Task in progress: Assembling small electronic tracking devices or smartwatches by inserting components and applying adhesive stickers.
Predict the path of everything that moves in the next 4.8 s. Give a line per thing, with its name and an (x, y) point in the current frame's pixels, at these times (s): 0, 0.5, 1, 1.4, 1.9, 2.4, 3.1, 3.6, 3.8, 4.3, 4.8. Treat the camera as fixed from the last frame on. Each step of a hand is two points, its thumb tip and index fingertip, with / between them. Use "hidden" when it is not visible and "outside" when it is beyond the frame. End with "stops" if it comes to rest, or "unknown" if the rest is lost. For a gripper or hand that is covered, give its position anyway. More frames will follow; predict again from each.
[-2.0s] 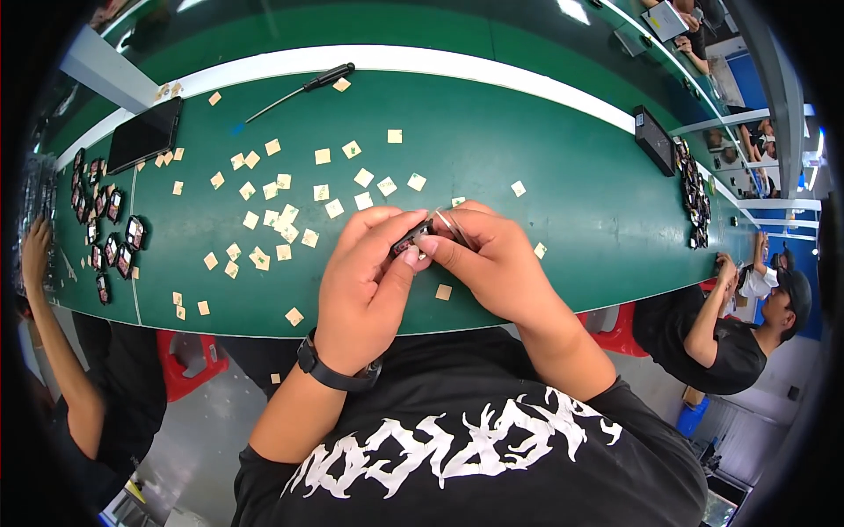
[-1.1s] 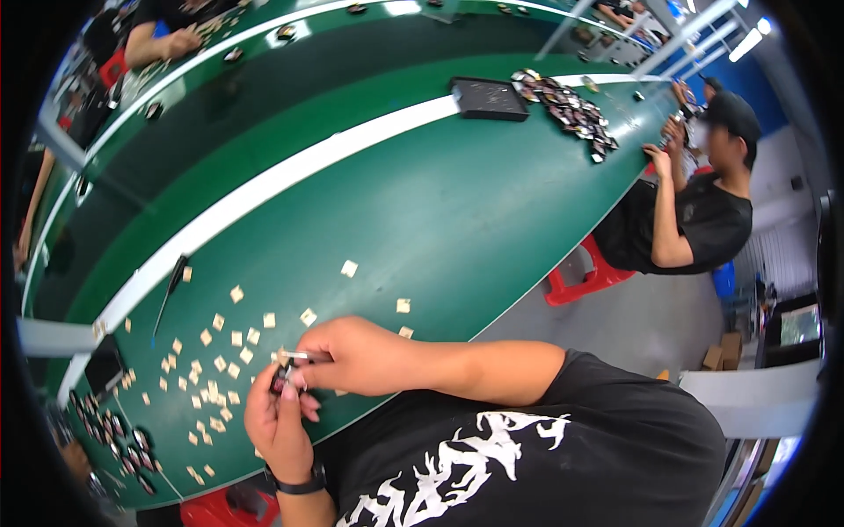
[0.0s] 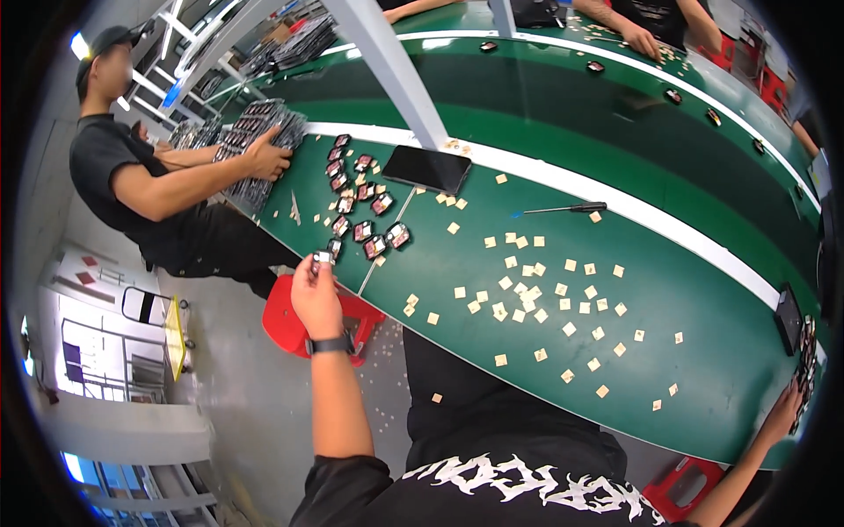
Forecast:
metal tweezers: hidden hidden (570, 397) (598, 378) (594, 361) (595, 368) (601, 372) (601, 364) (599, 354) (613, 347) (613, 341)
black smartwatch case with battery: (322, 262) (317, 236) stops
black smartwatch case with battery: hidden (733, 384) (580, 343) (573, 351) (581, 357) (575, 355) stops
left hand: (325, 263)/(317, 255) (313, 233)/(304, 232) (572, 352)/(586, 323) (572, 359)/(585, 331) stops
right hand: (790, 391)/(798, 380) (730, 403)/(736, 392) (589, 378)/(584, 364) (593, 379)/(605, 389) (602, 376)/(608, 374) (592, 383)/(599, 368) (584, 371)/(590, 357) (582, 362)/(579, 358) (583, 357)/(578, 356) (583, 350)/(590, 355) (580, 353)/(589, 355)

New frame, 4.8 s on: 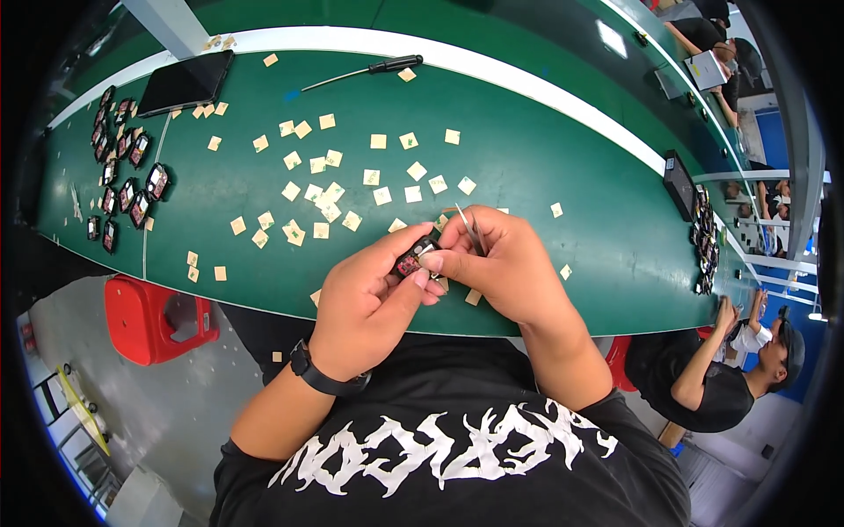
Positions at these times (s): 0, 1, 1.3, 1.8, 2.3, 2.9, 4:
metal tweezers: (471, 231) hidden hidden hidden hidden hidden (484, 295)
black smartwatch case with battery: (418, 256) (408, 264) (420, 262) (432, 270) (227, 194) (133, 236) (127, 238)
black smartwatch case with battery: hidden hidden hidden hidden (614, 260) (556, 265) (401, 269)
left hand: (420, 274)/(429, 227) (417, 262)/(423, 245) (402, 270)/(431, 232) (407, 293)/(445, 241) (227, 204)/(218, 173) (132, 237)/(122, 236) (407, 284)/(407, 230)
right hand: (428, 257)/(442, 256) (695, 243)/(706, 237) (695, 241)/(701, 235) (692, 266)/(697, 257) (618, 282)/(624, 267) (556, 281)/(564, 266) (472, 300)/(507, 313)

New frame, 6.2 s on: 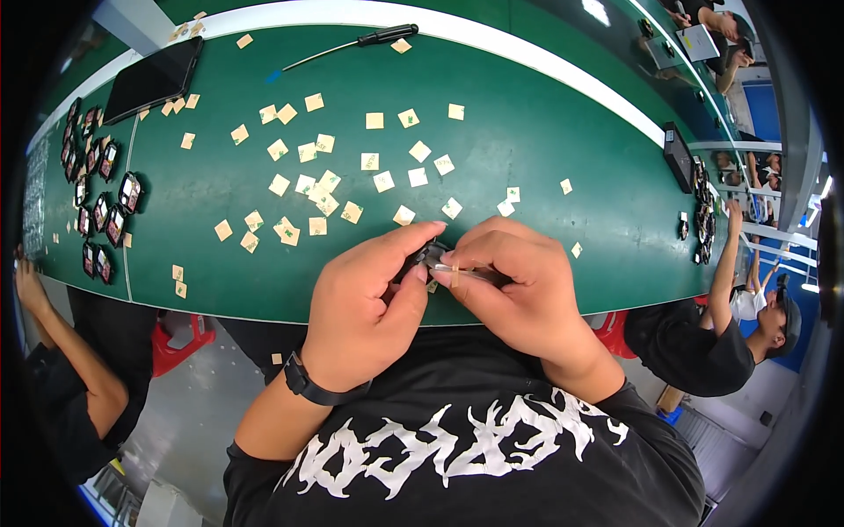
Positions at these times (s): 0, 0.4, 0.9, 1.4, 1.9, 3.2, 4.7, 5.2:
metal tweezers: (472, 273) (472, 259) (478, 245) hidden hidden (469, 247) (512, 257) (483, 254)
black smartwatch case with battery: (426, 258) (424, 257) (422, 267) (324, 270) (144, 269) (121, 272) stops
black smartwatch case with battery: hidden hidden hidden hidden (687, 238) (387, 213) (409, 287) (415, 257)
left hand: (413, 272)/(436, 232) (414, 276)/(431, 220) (424, 279)/(426, 225) (317, 271)/(310, 226) (144, 267)/(137, 259) (397, 237)/(407, 197) (424, 294)/(436, 281) (428, 271)/(428, 228)
right hand: (448, 278)/(457, 267) (441, 269)/(444, 255) (431, 261)/(440, 258) (576, 240)/(577, 228) (684, 235)/(692, 241) (457, 264)/(474, 226) (449, 283)/(460, 244) (447, 277)/(439, 241)

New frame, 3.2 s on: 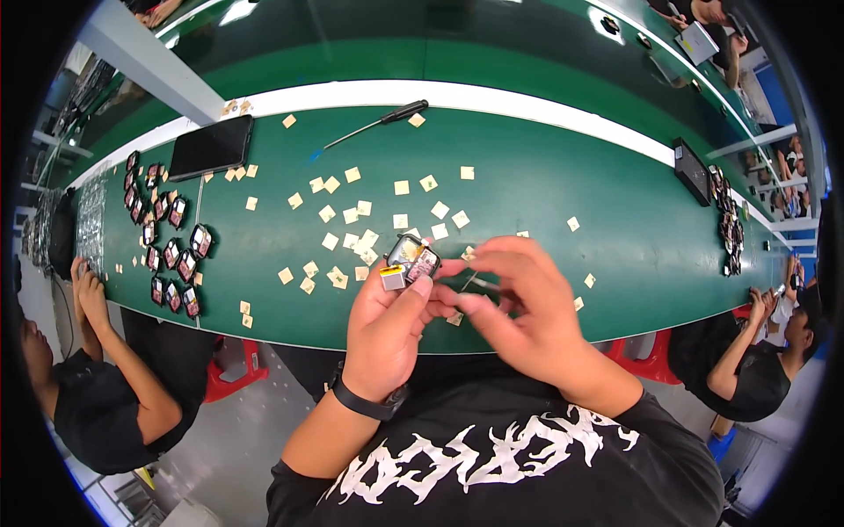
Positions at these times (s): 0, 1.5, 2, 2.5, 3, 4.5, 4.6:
metal tweezers: (477, 282) (510, 287) (488, 287) (500, 278) (489, 291) (491, 312) (491, 312)
black smartwatch case with battery: (413, 260) (431, 317) (437, 293) (442, 294) (447, 296) (456, 296) (457, 296)
left hand: (420, 278)/(429, 245) (445, 323)/(456, 313) (449, 305)/(450, 270) (446, 308)/(456, 280) (444, 304)/(454, 276) (448, 313)/(457, 278) (448, 313)/(458, 278)
right hand: (469, 297)/(479, 265) (460, 311)/(466, 280) (460, 307)/(451, 279) (473, 298)/(474, 285) (473, 300)/(478, 289) (491, 311)/(480, 298) (493, 311)/(482, 298)

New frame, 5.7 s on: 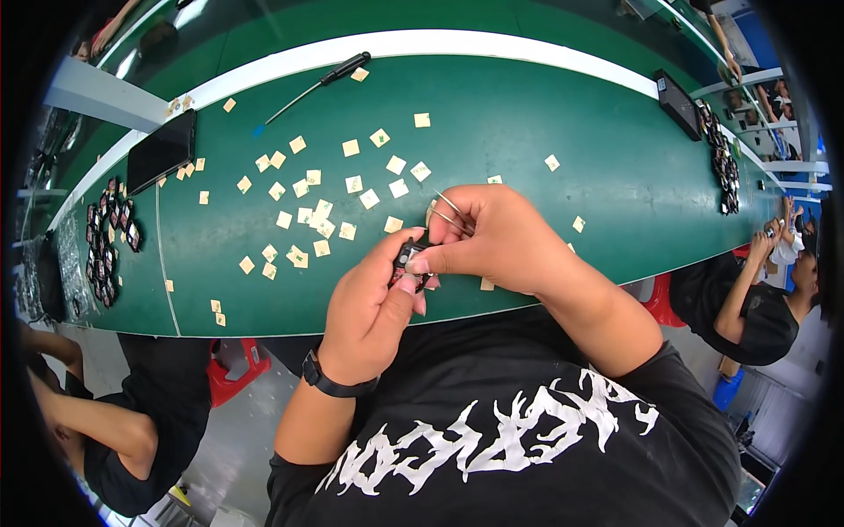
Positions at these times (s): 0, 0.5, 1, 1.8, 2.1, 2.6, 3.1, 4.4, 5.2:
black smartwatch case with battery: (410, 262) (387, 248) (311, 265) (122, 302) hidden hidden hidden hidden hidden
left hand: (408, 277)/(417, 233) (382, 247)/(394, 223) (332, 268)/(315, 229) (127, 291)/(120, 295) (126, 297)/(122, 302) (136, 293)/(131, 298) (137, 295)/(132, 296) (128, 297)/(140, 307) (133, 299)/(128, 292)
right hand: (421, 261)/(444, 250) (691, 183)/(698, 181) (715, 194)/(723, 189) (718, 198)/(721, 198) (714, 194)/(719, 192) (712, 189)/(720, 184) (713, 185)/(719, 175) (721, 181)/(722, 178) (734, 185)/(736, 172)

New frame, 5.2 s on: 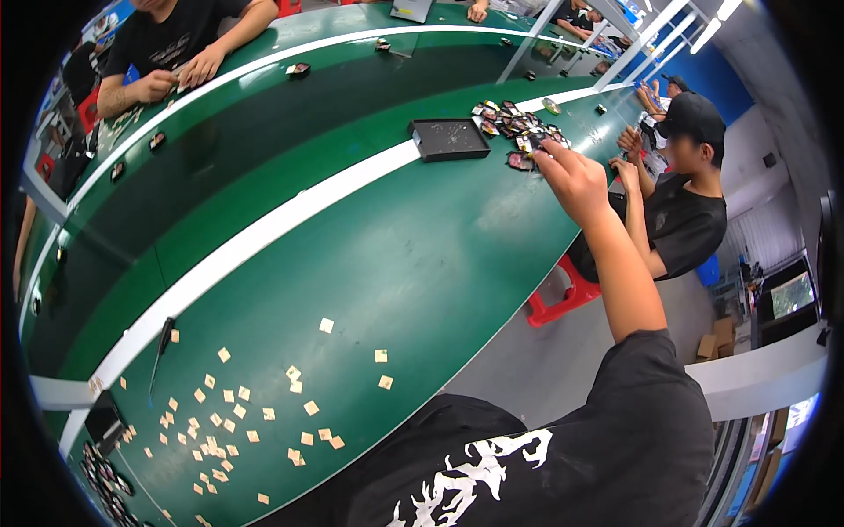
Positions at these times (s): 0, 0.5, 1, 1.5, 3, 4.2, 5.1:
metal tweezers: hidden (374, 433) (373, 462) (334, 458) (325, 452) (308, 464) (298, 449)
black smartwatch case with battery: (538, 145) (330, 415) (326, 455) (290, 463) stops
black smartwatch case with battery: (521, 161) (323, 377) (312, 409) (303, 410) stops
left hand: outside/(143, 523) (312, 412)/(322, 381) (331, 461)/(322, 433) (298, 468)/(275, 444) (289, 470)/(275, 439) stops
right hand: (544, 167)/(536, 156) (355, 393)/(353, 395) (361, 432)/(349, 435) (336, 465)/(344, 451) (316, 468)/(315, 454) (295, 464)/(287, 457) (285, 457)/(295, 455)

